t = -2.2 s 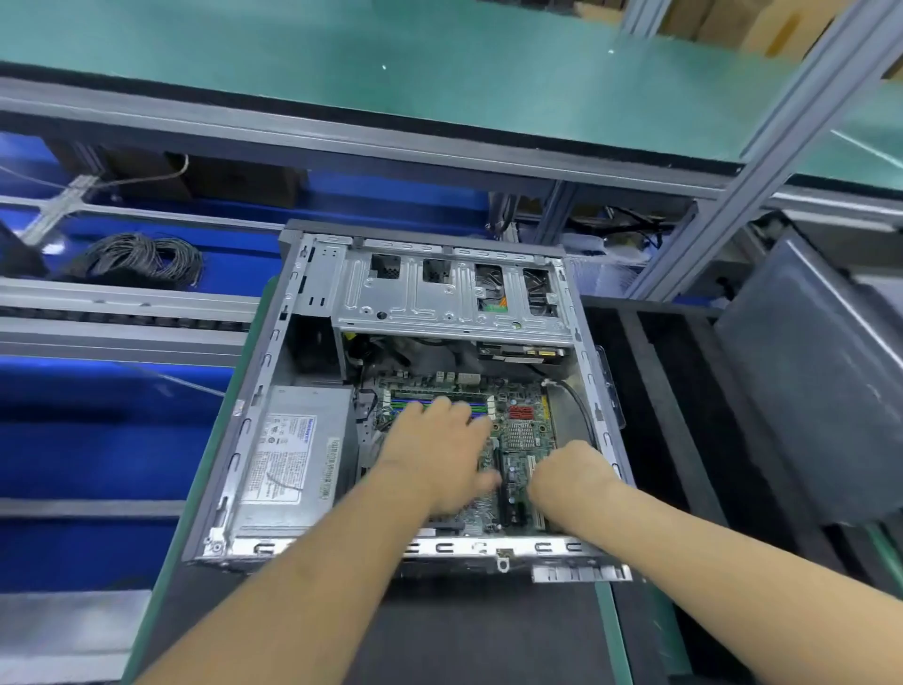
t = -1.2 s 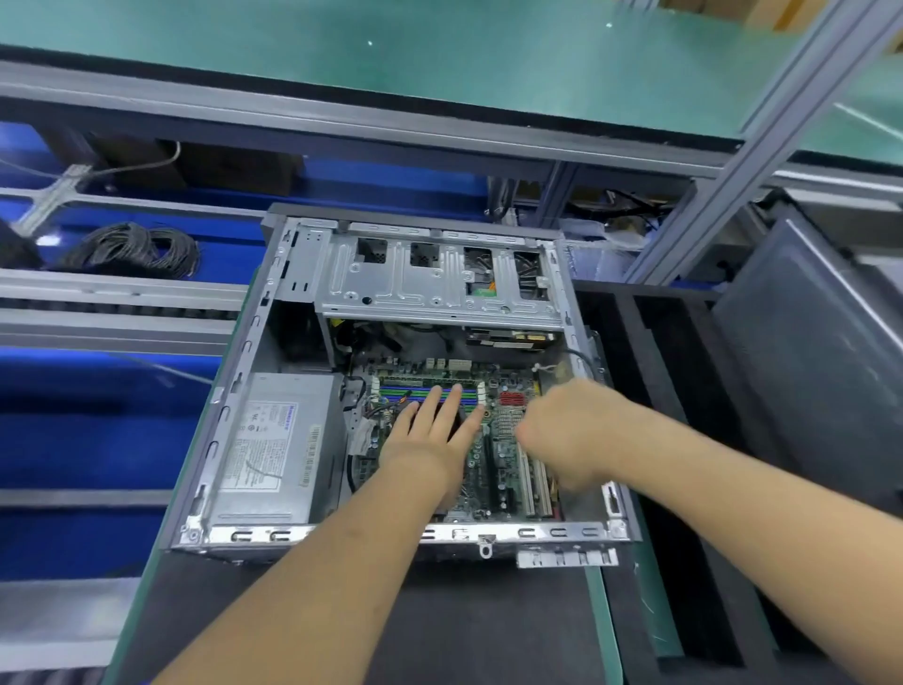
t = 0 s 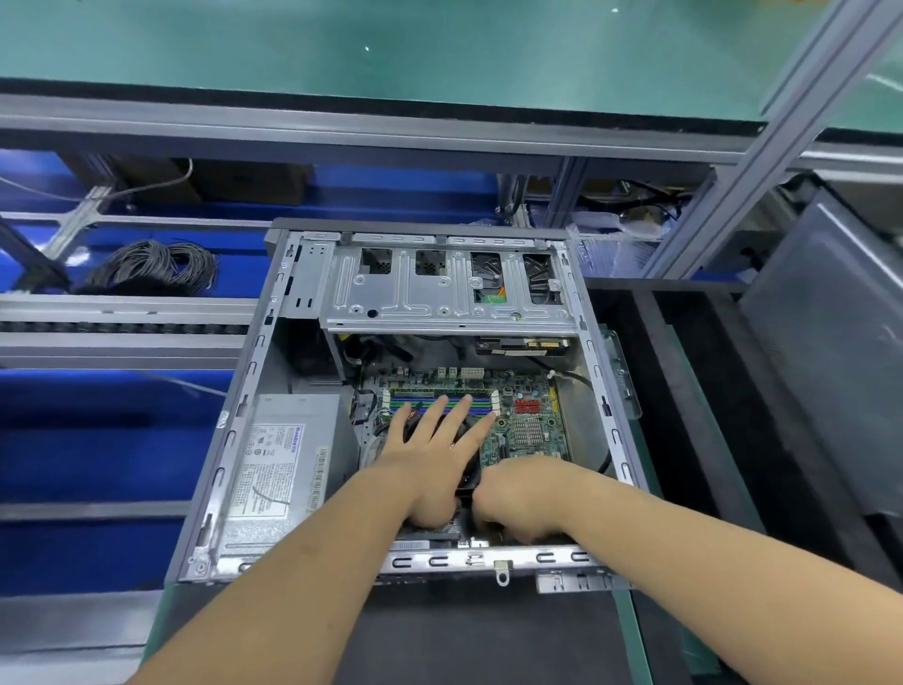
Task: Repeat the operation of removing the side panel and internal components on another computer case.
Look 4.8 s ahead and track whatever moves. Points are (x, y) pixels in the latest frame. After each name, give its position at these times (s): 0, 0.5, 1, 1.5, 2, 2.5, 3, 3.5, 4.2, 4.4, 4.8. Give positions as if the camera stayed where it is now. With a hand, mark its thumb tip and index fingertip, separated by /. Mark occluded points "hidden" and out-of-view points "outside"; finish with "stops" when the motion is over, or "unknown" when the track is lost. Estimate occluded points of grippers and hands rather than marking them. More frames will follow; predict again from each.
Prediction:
thin fan cable with white connector: hidden (477, 530) (489, 519) (467, 491) (459, 497) (465, 501) (472, 505) stops
left hand: (444, 488)/(489, 409) (446, 489)/(490, 408) (441, 486)/(489, 406) (461, 487)/(490, 409) (446, 402)/(485, 373) (385, 356)/(379, 374) (388, 358)/(383, 369) (369, 343)/(360, 358) (375, 345)/(367, 359) stops
right hand: (507, 516)/(498, 523) (506, 505)/(514, 512) (489, 507)/(509, 509) (466, 478)/(469, 480) (462, 505)/(501, 512) (420, 517)/(395, 532) (426, 417)/(432, 391) (394, 426)/(389, 428) (389, 476)/(388, 471) (400, 476)/(392, 484) (385, 485)/(375, 485)

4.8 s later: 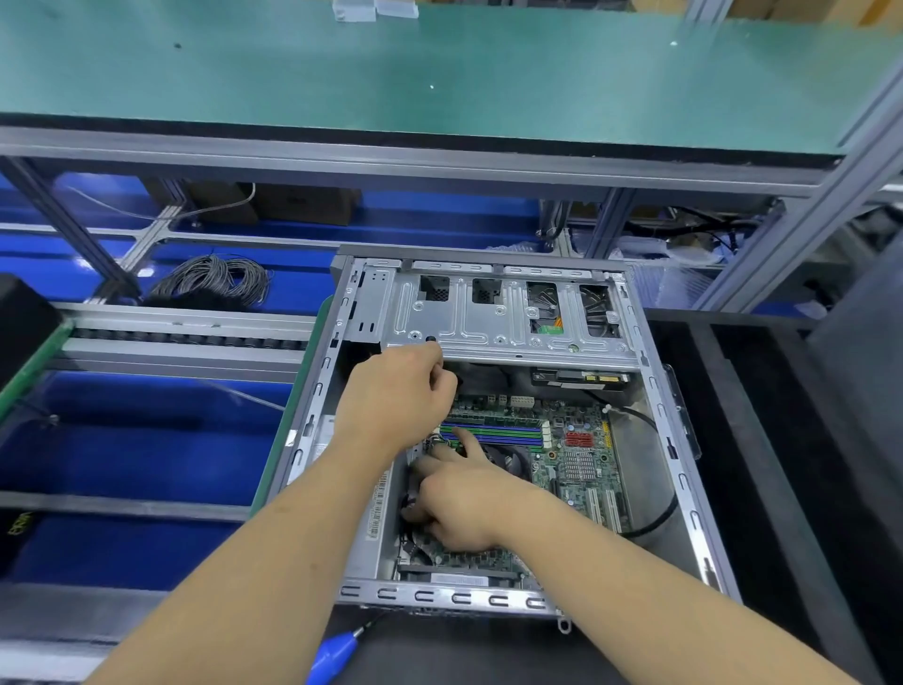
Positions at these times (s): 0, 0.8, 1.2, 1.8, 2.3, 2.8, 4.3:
open desktop computer case: (488, 435) (478, 432) (480, 442) (461, 441) (465, 446) (478, 443) (486, 431)
long orange and black screwdriver: hidden hidden outside outside outside hidden (380, 218)
left hand: (436, 371)/(427, 384) (438, 371)/(427, 387) (447, 385)/(443, 402) (694, 476)/(679, 435) (687, 456)/(674, 386) (421, 428)/(430, 412) (343, 383)/(326, 323)
right hand: (436, 512)/(425, 510) (480, 419)/(469, 423) (757, 430)/(727, 421) (732, 650)/(714, 637) (845, 528)/(861, 495) unknown

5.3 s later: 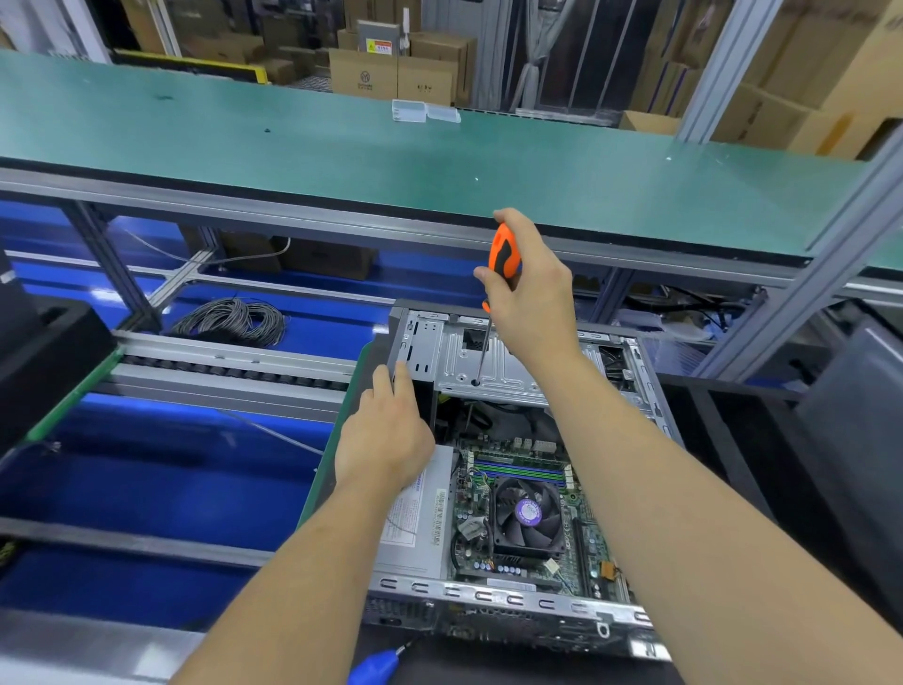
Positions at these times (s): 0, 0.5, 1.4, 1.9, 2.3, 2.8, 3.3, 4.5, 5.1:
long orange and black screwdriver: (494, 288) (498, 288) (487, 295) (498, 300) (491, 294) (487, 293) (498, 301) (492, 299) (515, 266)
left hand: (404, 418)/(394, 360) (405, 418)/(395, 358) (412, 416)/(398, 357) (420, 416)/(404, 358) (423, 415)/(403, 359) (422, 415)/(401, 361) (423, 415)/(402, 360) (543, 439)/(561, 450) (474, 439)/(472, 435)
right hand: (480, 270)/(495, 217) (483, 271)/(499, 219) (456, 246)/(504, 257) (467, 268)/(507, 264) (472, 291)/(492, 258) (472, 289)/(491, 264) (474, 271)/(508, 264) (468, 273)/(474, 248) (495, 230)/(508, 221)

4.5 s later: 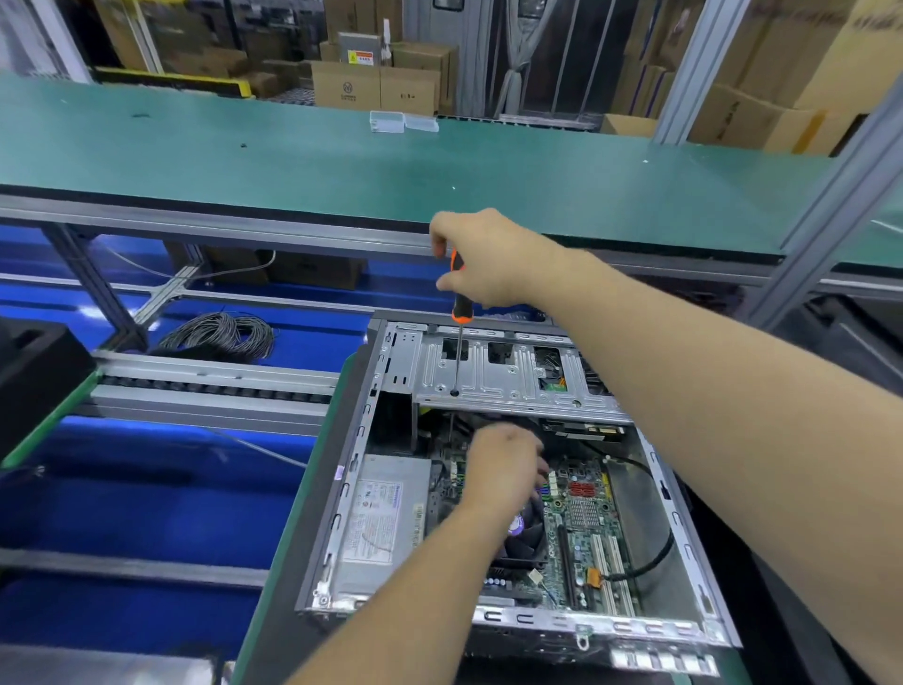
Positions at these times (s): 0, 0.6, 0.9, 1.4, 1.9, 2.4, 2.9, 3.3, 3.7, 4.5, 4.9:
long orange and black screwdriver: (463, 309) (483, 277) (487, 274) (488, 270) (487, 251) (502, 263) (481, 343) (483, 384) (510, 380) (503, 378) (507, 372)
left hand: (522, 448)/(540, 458) (454, 449)/(453, 445) (459, 436)/(433, 431) (445, 440)/(447, 433) (468, 434)/(465, 443) (400, 435)/(407, 451) (402, 434)/(405, 457) stops
right hand: (438, 285)/(444, 260) (461, 242)/(474, 232) (467, 231)/(480, 222) (468, 226)/(478, 221) (455, 190)/(475, 156) (467, 197)/(486, 160) (449, 310)/(468, 287) (458, 377)/(474, 360) (492, 360)/(513, 344) (484, 354)/(505, 337) (488, 343)/(507, 322)

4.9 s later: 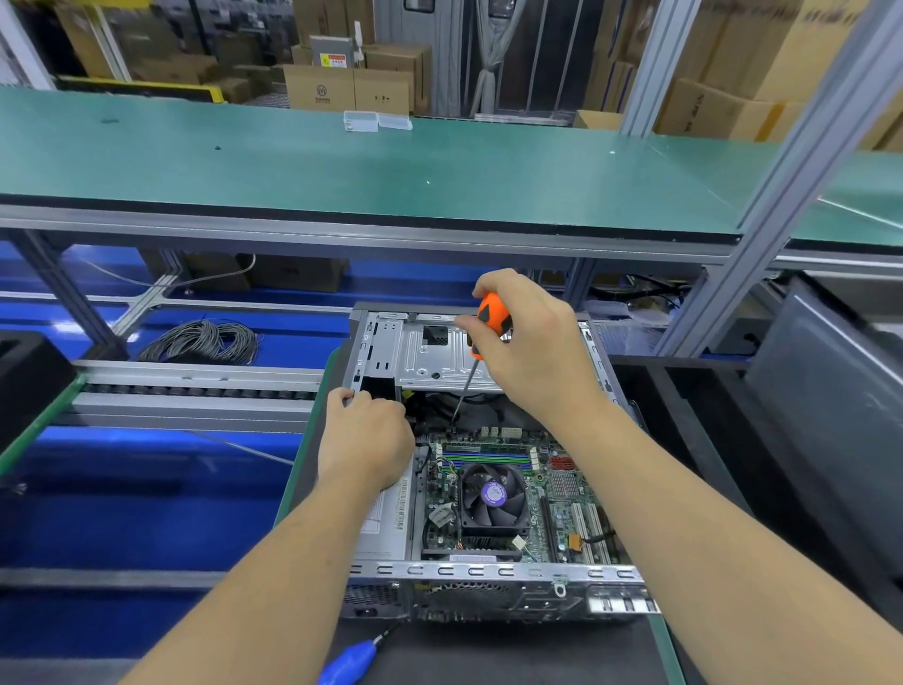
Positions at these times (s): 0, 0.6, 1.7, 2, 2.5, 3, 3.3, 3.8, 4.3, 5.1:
long orange and black screwdriver: (480, 345) (486, 343) (627, 233) (658, 238) (666, 233) (497, 331) (474, 345) (437, 351) (448, 346) (448, 347)
left hand: (384, 417)/(390, 439) (383, 419)/(391, 438) (475, 420)/(455, 408) (486, 406)/(460, 394) (455, 403)/(459, 413) (379, 415)/(380, 433) (382, 417)/(382, 433) stops
right hand: (460, 318)/(478, 298) (466, 311)/(483, 290) (634, 141)/(673, 121) (677, 139)/(712, 126) (689, 133)/(722, 120) (482, 275)/(505, 258) (453, 299)/(470, 281) (411, 314)/(411, 293) (429, 305)/(432, 291) (433, 307)/(435, 292)

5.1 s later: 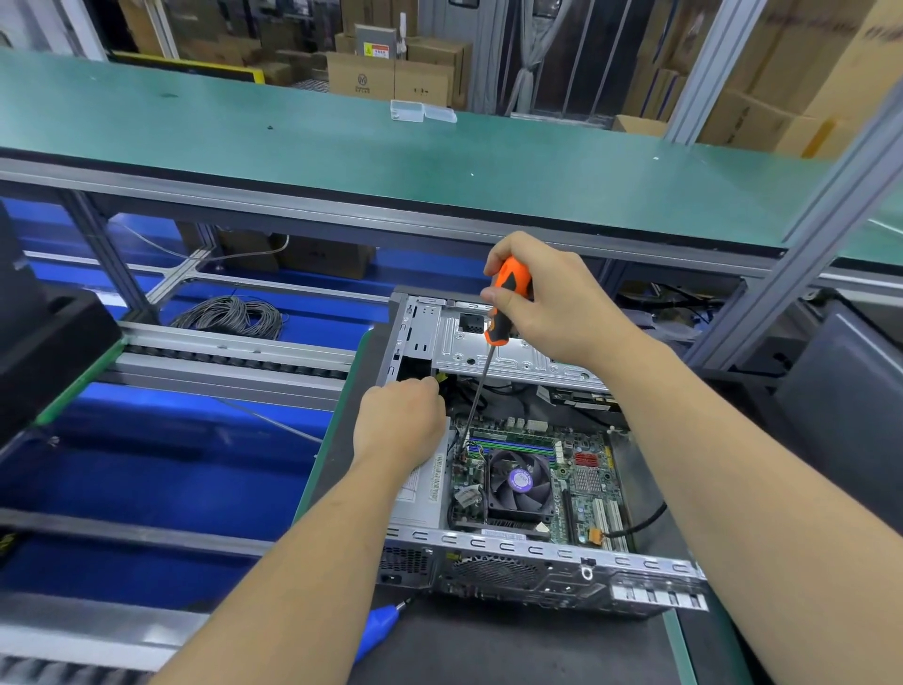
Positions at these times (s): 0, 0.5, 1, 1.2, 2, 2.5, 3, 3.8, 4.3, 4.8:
long orange and black screwdriver: (498, 331) (498, 330) (497, 329) (496, 330) (499, 329) (499, 327) (499, 322) (478, 326) (485, 322) (501, 316)
right hand: (487, 291)/(491, 277) (487, 289)/(490, 274) (483, 289)/(488, 272) (483, 288)/(487, 272) (484, 289)/(490, 272) (487, 287)/(493, 272) (470, 251)/(520, 271) (473, 302)/(470, 286) (477, 302)/(483, 283) (467, 277)/(513, 278)

